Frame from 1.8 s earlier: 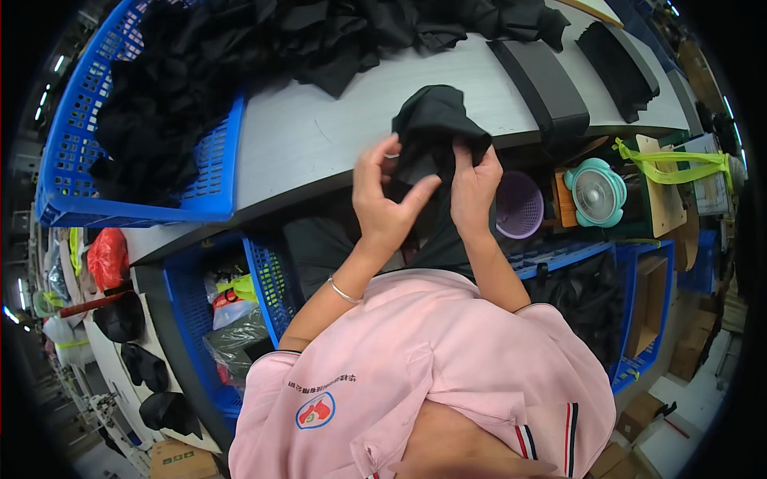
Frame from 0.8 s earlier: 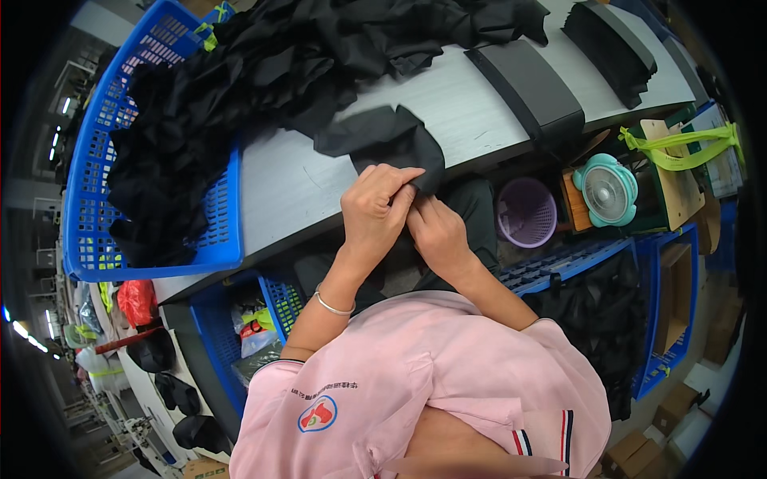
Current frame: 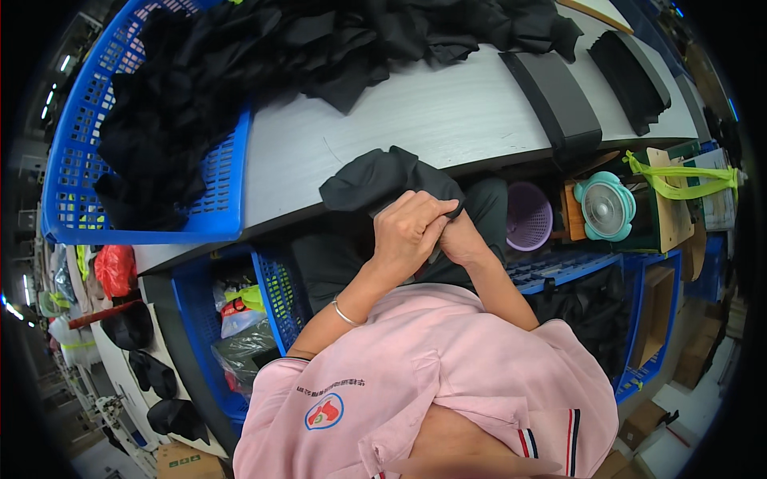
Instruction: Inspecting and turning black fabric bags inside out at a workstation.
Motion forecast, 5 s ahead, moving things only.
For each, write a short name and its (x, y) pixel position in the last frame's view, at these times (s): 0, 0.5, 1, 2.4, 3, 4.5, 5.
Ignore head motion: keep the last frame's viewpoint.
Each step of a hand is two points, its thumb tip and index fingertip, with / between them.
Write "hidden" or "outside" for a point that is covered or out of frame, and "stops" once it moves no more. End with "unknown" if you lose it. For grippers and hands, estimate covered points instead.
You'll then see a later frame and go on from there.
black fabric bag: (386, 180) (410, 172) (420, 184) (424, 161) (370, 194) (395, 175) (367, 189)
left hand: (443, 218)/(451, 207) (434, 240)/(447, 227) (402, 204)/(390, 186) (385, 143)/(395, 151) (333, 127)/(343, 140) (367, 233)/(382, 192) (360, 208)/(367, 184)
right hand: (417, 219)/(414, 212) (405, 169)/(395, 158) (404, 161)/(400, 125) (407, 185)/(403, 184) (408, 254)/(407, 262) (382, 221)/(376, 214) (377, 259)/(364, 266)

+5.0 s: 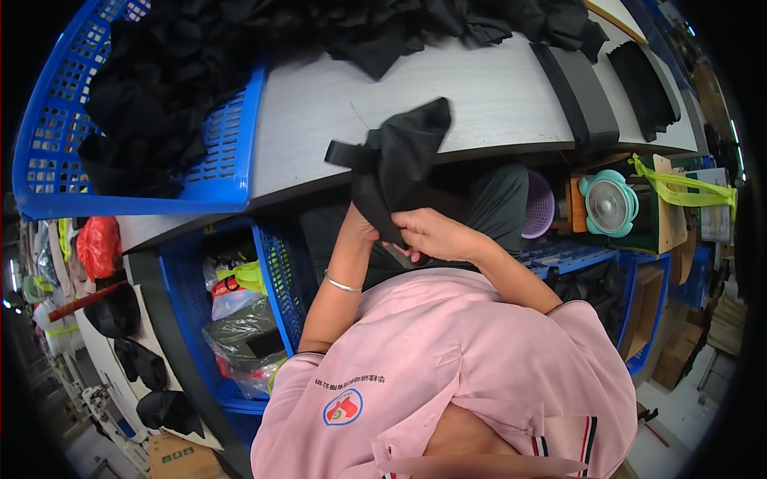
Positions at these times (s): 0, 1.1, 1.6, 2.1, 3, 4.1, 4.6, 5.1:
black fabric bag: (393, 162) (377, 204) (384, 204) (443, 116) (466, 141) (438, 131) (435, 121) (442, 114)
left hand: (387, 181)/(393, 156) (395, 201)/(395, 170) (413, 227)/(420, 188) (412, 176)/(416, 168) (411, 118)/(436, 124) (424, 138)/(439, 142) (406, 149)/(418, 135) (390, 124)/(387, 111)
right hand: (403, 238)/(389, 244) (441, 201)/(446, 192) (466, 187)/(463, 197) (501, 56)/(503, 35) (530, 179)/(492, 149) (457, 172)/(450, 146) (476, 151)/(473, 141) (495, 130)/(500, 128)

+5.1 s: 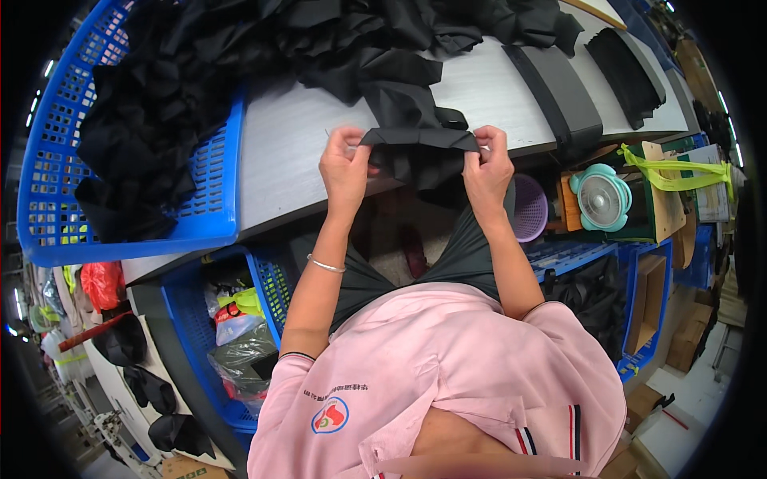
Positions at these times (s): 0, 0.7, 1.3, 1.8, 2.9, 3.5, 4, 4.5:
black fabric bag: (416, 132) (426, 126) (386, 134) (406, 138) (406, 138) (406, 138) (398, 121) (415, 145)
dark gray stiffener panel: hidden hidden (558, 86) (561, 84) (370, 215) (466, 252) (456, 206) (454, 175)
left hand: (365, 147)/(362, 135) (350, 162)/(350, 133) (419, 119)/(410, 90) (438, 120)/(426, 87) (382, 222)/(397, 192) (377, 200)/(373, 190) (367, 185)/(375, 152) (430, 223)/(459, 201)
right hand: (469, 142)/(475, 139) (477, 164)/(471, 142) (558, 106)/(571, 92) (548, 104)/(555, 105) (429, 254)/(438, 253) (490, 270)/(479, 258) (482, 233)/(487, 213) (460, 225)/(460, 199)

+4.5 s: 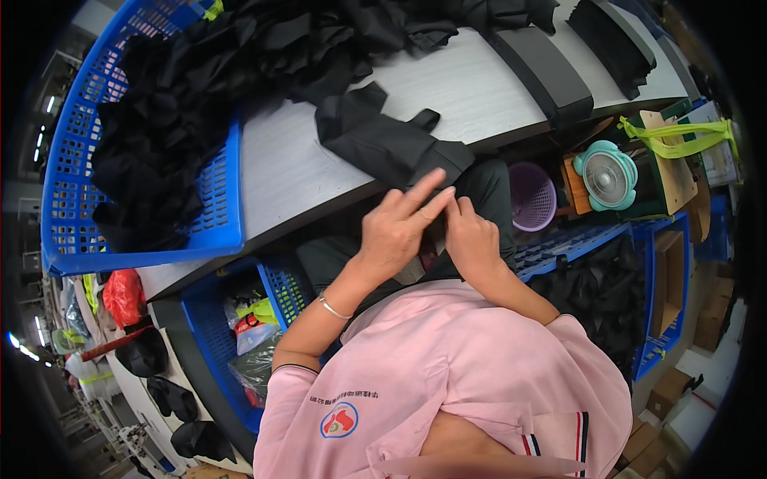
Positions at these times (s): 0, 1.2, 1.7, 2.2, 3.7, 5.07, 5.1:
black fabric bag: (389, 141) (429, 117) (420, 120) (415, 123) (399, 131) (416, 126) (418, 118)
dark gray stiffener panel: (441, 168) (449, 197) (443, 191) (437, 186) hidden hidden hidden
left hand: (419, 216)/(443, 191) (412, 200)/(399, 162) (408, 204)/(423, 202) (393, 185)/(386, 152) (419, 203)/(420, 153) (400, 200)/(408, 194) (405, 198)/(415, 198)
right hand: (454, 216)/(450, 191) (452, 141)/(451, 127) (452, 140)/(446, 131) (446, 132)/(430, 124) (438, 147)/(417, 159) (411, 189)/(409, 182) (410, 192)/(409, 185)

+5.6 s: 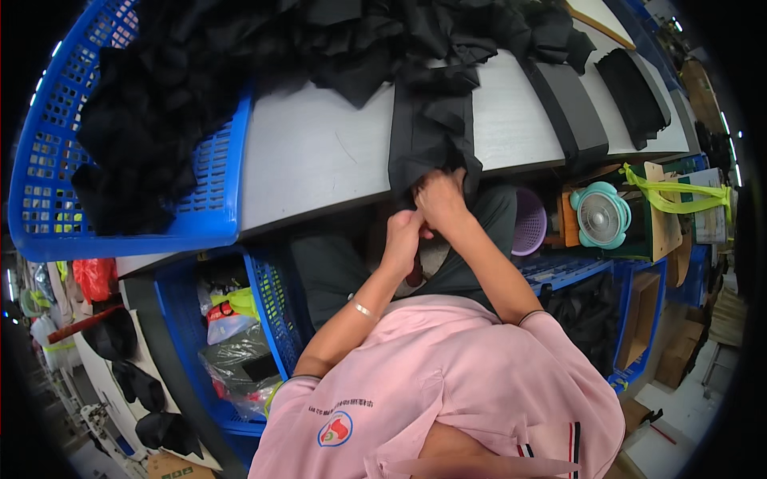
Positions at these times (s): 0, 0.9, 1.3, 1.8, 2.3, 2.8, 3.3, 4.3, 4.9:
black fabric bag: (431, 132) (397, 180) (406, 211) (397, 234) (381, 218) (408, 221) (545, 256) hidden hidden
left hand: (427, 211)/(431, 212) (367, 193)/(371, 175) (363, 203)/(372, 187) (360, 216)/(375, 216) (362, 220)/(369, 212) (394, 225)/(383, 205) (442, 263)/(442, 246) (403, 261)/(405, 255) (385, 249)/(387, 243)
right hand: (416, 186)/(420, 187) (416, 258)/(413, 252) (464, 185)/(467, 172) (421, 197)/(415, 185) (412, 183)/(420, 177) (442, 250)/(445, 239) (549, 283)/(551, 279) (543, 265)/(551, 250) (481, 68)/(479, 59)

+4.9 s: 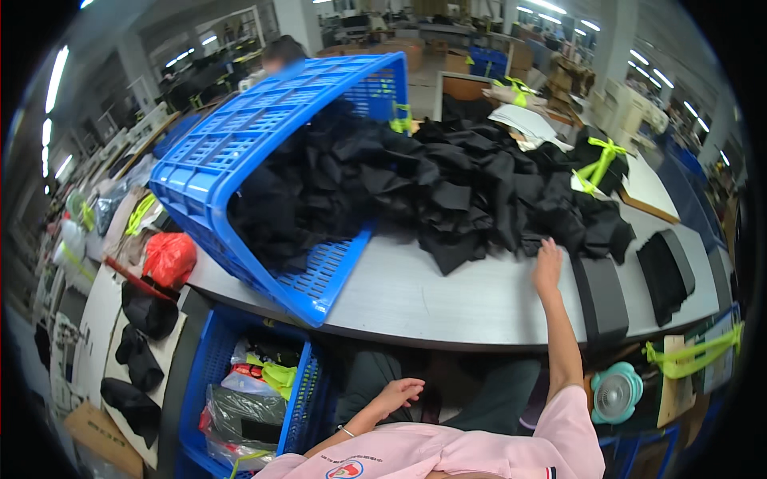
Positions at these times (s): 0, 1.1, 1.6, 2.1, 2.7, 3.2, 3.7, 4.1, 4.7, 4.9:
black fabric bag: (549, 225) (496, 311) (489, 305) (496, 293) (494, 298) (492, 311) (482, 327) (447, 310) (456, 345) (473, 353)
left hand: (419, 387)/(422, 384) (492, 332)/(497, 327) (487, 332)/(487, 310) (492, 335)/(494, 321) (495, 338)/(498, 326) (495, 341)/(507, 328) (487, 377)/(511, 363) (476, 379)/(494, 371) (475, 425)/(484, 419) (455, 384)/(458, 354)
right hand: (540, 260)/(541, 252) (483, 361)/(489, 347) (501, 355)/(516, 344) (507, 344)/(515, 331) (515, 348)/(519, 334) (514, 364)/(520, 358) (483, 365)/(482, 363) (468, 364)/(466, 359) (452, 363)/(452, 356) (461, 348)/(461, 342)

